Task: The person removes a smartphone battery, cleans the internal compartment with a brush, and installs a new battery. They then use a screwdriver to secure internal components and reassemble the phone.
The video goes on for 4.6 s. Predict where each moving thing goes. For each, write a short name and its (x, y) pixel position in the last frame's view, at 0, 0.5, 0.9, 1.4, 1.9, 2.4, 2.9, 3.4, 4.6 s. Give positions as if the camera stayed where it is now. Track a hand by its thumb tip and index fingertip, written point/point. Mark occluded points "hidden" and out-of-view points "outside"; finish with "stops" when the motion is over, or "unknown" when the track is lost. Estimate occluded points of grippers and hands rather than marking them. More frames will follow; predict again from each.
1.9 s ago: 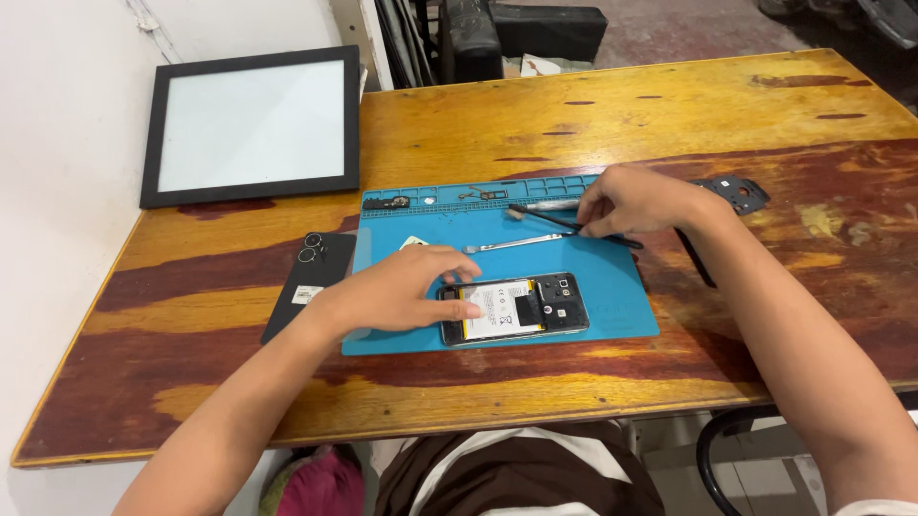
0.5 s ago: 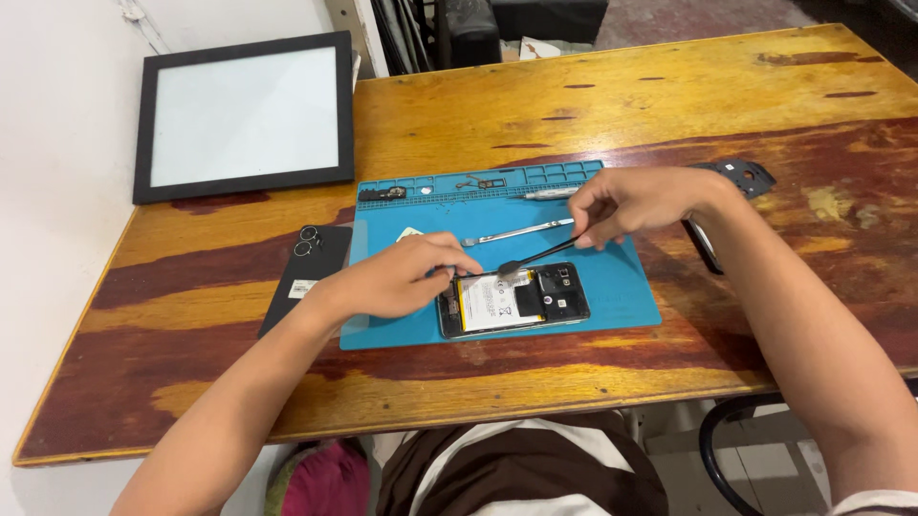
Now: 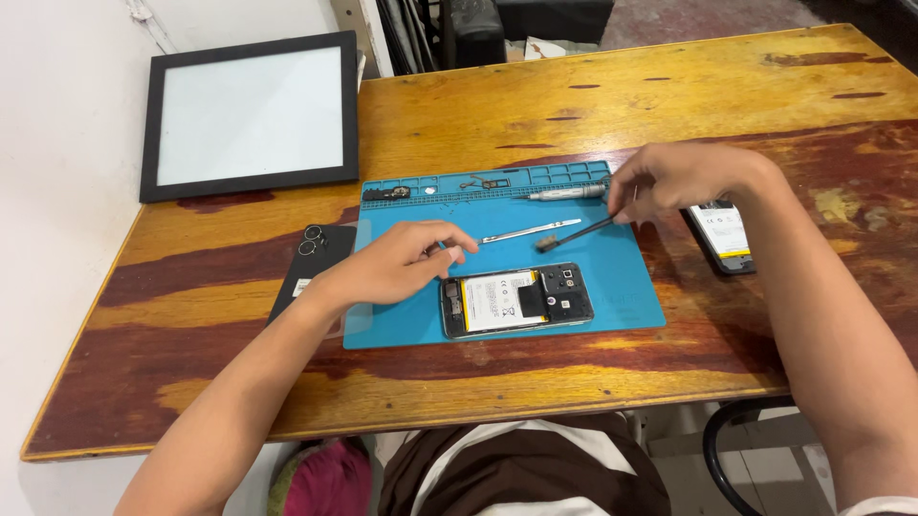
black-handled brush: (591, 228) (602, 230) (632, 220) stops
silver precision screwdriver: (565, 193) (565, 193) (565, 193) (567, 194) (571, 191) (523, 185) (508, 202) (507, 203) (517, 208)
left hand: (456, 253)/(473, 248) (444, 247)/(458, 240) (413, 227)/(409, 216) (442, 210)/(438, 204) (439, 205)/(425, 203) (434, 192)/(428, 219) (438, 189)/(443, 220) (438, 190)/(443, 221) (442, 311)/(461, 269)
right hand: (622, 220)/(616, 218) (610, 217)/(614, 211) (599, 189)/(595, 178) (580, 206)/(572, 189) (582, 202)/(582, 192) (541, 200)/(539, 180) (522, 219)/(522, 192) (523, 220)/(523, 194) (515, 209)/(527, 176)

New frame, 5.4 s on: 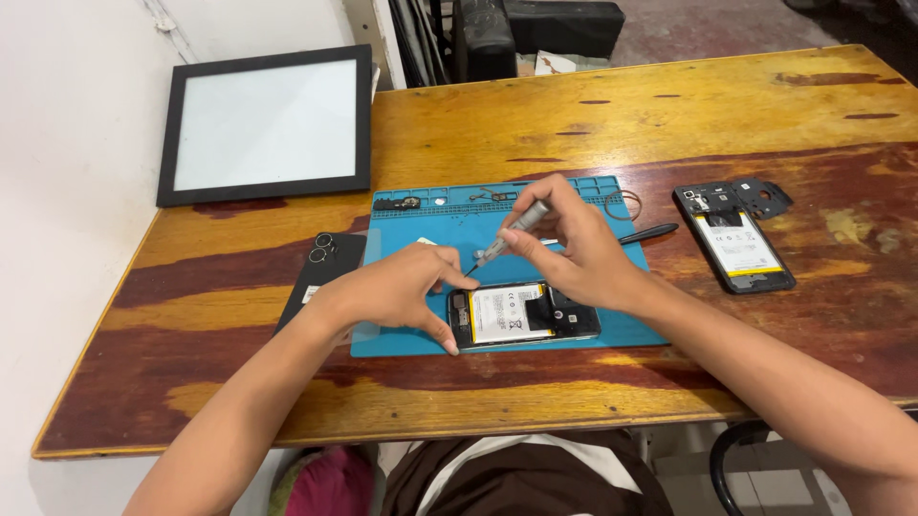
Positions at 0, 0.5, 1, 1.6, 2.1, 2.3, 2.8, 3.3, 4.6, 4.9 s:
silver precision screwdriver: (514, 232) (529, 211) (531, 205) (537, 204) (531, 211) (527, 209) (521, 214) (522, 215) (470, 252) (459, 251)
left hand: (449, 357)/(477, 290) (450, 357)/(478, 287) (466, 314)/(473, 275) (482, 252)/(473, 248) (464, 217)/(463, 238) (463, 211)/(465, 241) (467, 214)/(469, 246) (469, 215)/(473, 250) (449, 241)/(449, 291) (442, 234)/(446, 276)
right hand: (511, 238)/(519, 213) (527, 213)/(543, 183) (528, 218)/(532, 179) (529, 219)/(535, 179) (533, 212)/(540, 182) (532, 213)/(542, 187) (524, 221)/(531, 194) (523, 222)/(531, 195) (474, 255)/(474, 217) (468, 259)/(458, 223)

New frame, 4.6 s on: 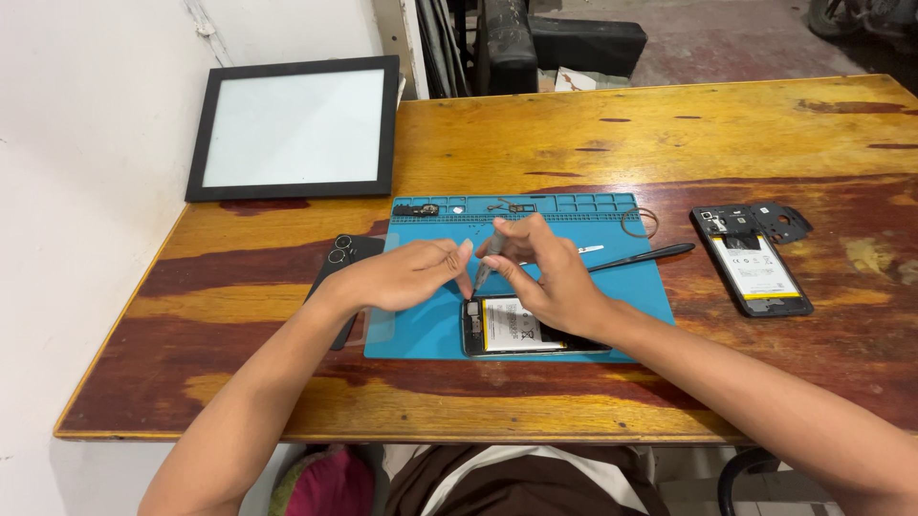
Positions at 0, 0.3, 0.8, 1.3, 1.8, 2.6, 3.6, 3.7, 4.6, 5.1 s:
silver precision screwdriver: (488, 259) (477, 258) (477, 257) (473, 263) (473, 262) (478, 258) (482, 264) (478, 266) (491, 257) (572, 195)
left hand: (468, 247)/(464, 297) (461, 241)/(461, 282) (451, 340)/(458, 285) (457, 363)/(467, 285) (462, 364)/(468, 287) (460, 363)/(470, 287) (460, 360)/(486, 280) (461, 351)/(478, 285) (462, 344)/(468, 303) (474, 247)/(472, 239)
right hand: (491, 263)/(494, 226) (485, 267)/(477, 231) (491, 258)/(486, 246) (481, 282)/(468, 232) (477, 286)/(477, 244) (479, 277)/(478, 235) (477, 286)/(482, 245) (478, 289)/(481, 249) (485, 268)/(500, 221) (565, 203)/(561, 166)

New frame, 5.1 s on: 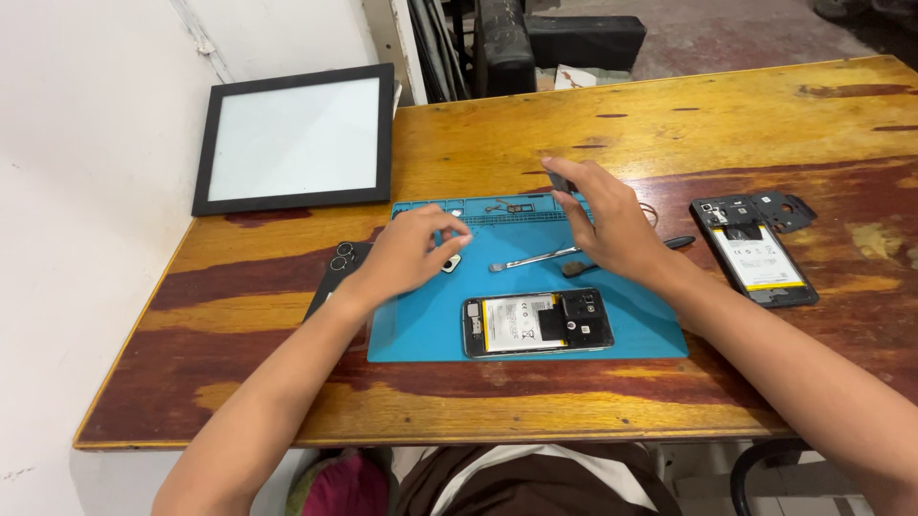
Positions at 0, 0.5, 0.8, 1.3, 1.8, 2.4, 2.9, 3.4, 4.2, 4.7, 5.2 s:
silver precision screwdriver: (561, 188) (545, 197) (541, 200) (527, 212) (527, 214) (526, 213) (530, 213) (530, 214) (520, 227) (480, 271) (478, 272)
left hand: (469, 245)/(467, 238) (478, 231)/(467, 233) (474, 216)/(465, 223) (484, 225)/(490, 242) (485, 226)/(491, 244) (486, 228)/(490, 247) (483, 227)/(487, 248) (482, 226)/(486, 250) (468, 261)/(476, 250) (453, 348)/(463, 289) (458, 339)/(457, 300)
right hand: (554, 197)/(548, 160) (542, 210)/(532, 171) (538, 210)/(542, 171) (532, 223)/(554, 189) (530, 223)/(549, 188) (528, 225)/(548, 190) (534, 220)/(558, 189) (529, 224)/(553, 192) (525, 233)/(545, 190) (486, 282)/(486, 240) (484, 281)/(481, 235)

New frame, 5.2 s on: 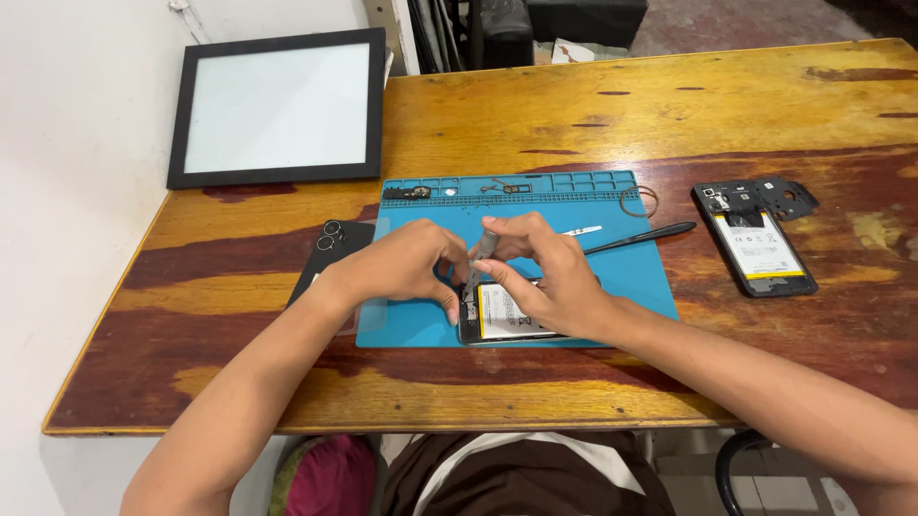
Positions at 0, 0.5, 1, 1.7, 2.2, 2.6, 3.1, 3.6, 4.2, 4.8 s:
silver precision screwdriver: (480, 258) (477, 262) (461, 270) (457, 260) (455, 275) (459, 270) (454, 274) (567, 176) (585, 184) (563, 216)
left hand: (455, 326)/(456, 286) (460, 323)/(455, 288) (458, 316)/(463, 286) (464, 356)/(473, 282) (461, 353)/(478, 287) (466, 349)/(467, 287) (465, 347)/(477, 283) (457, 227)/(452, 219) (471, 211)/(460, 211) (498, 216)/(498, 243)
right hand: (486, 268)/(485, 219) (480, 275)/(481, 228) (459, 290)/(461, 259) (454, 273)/(463, 244) (443, 300)/(446, 259) (451, 297)/(458, 258) (458, 294)/(447, 251) (560, 186)/(577, 132) (576, 193)/(595, 141) (552, 228)/(594, 195)

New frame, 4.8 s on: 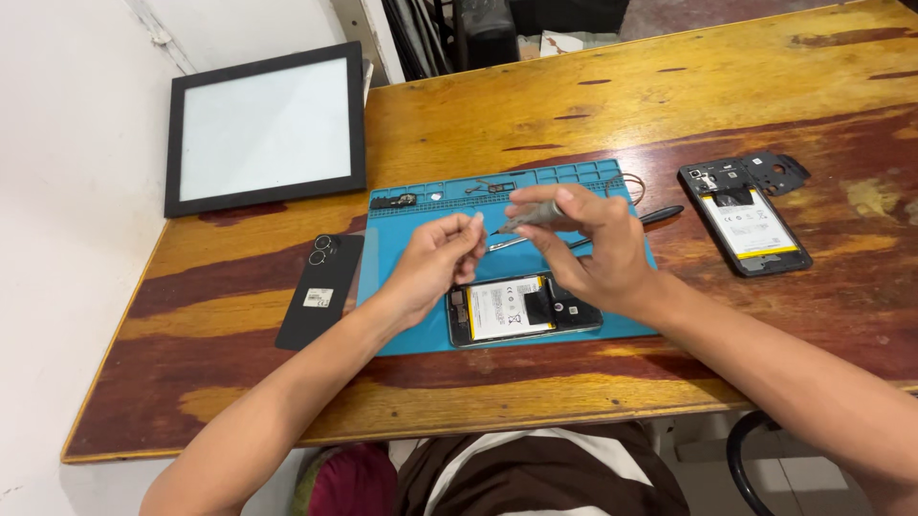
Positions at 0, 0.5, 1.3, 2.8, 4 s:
silver precision screwdriver: (534, 216) (527, 226) (528, 216) (485, 237) (569, 220)
left hand: (478, 219)/(481, 246) (481, 224)/(485, 251) (474, 221)/(494, 239) (461, 319)/(439, 278) (484, 363)/(502, 280)
right hand: (526, 228)/(558, 194) (520, 239)/(549, 205) (527, 227)/(557, 190) (489, 242)/(492, 198) (567, 217)/(572, 181)

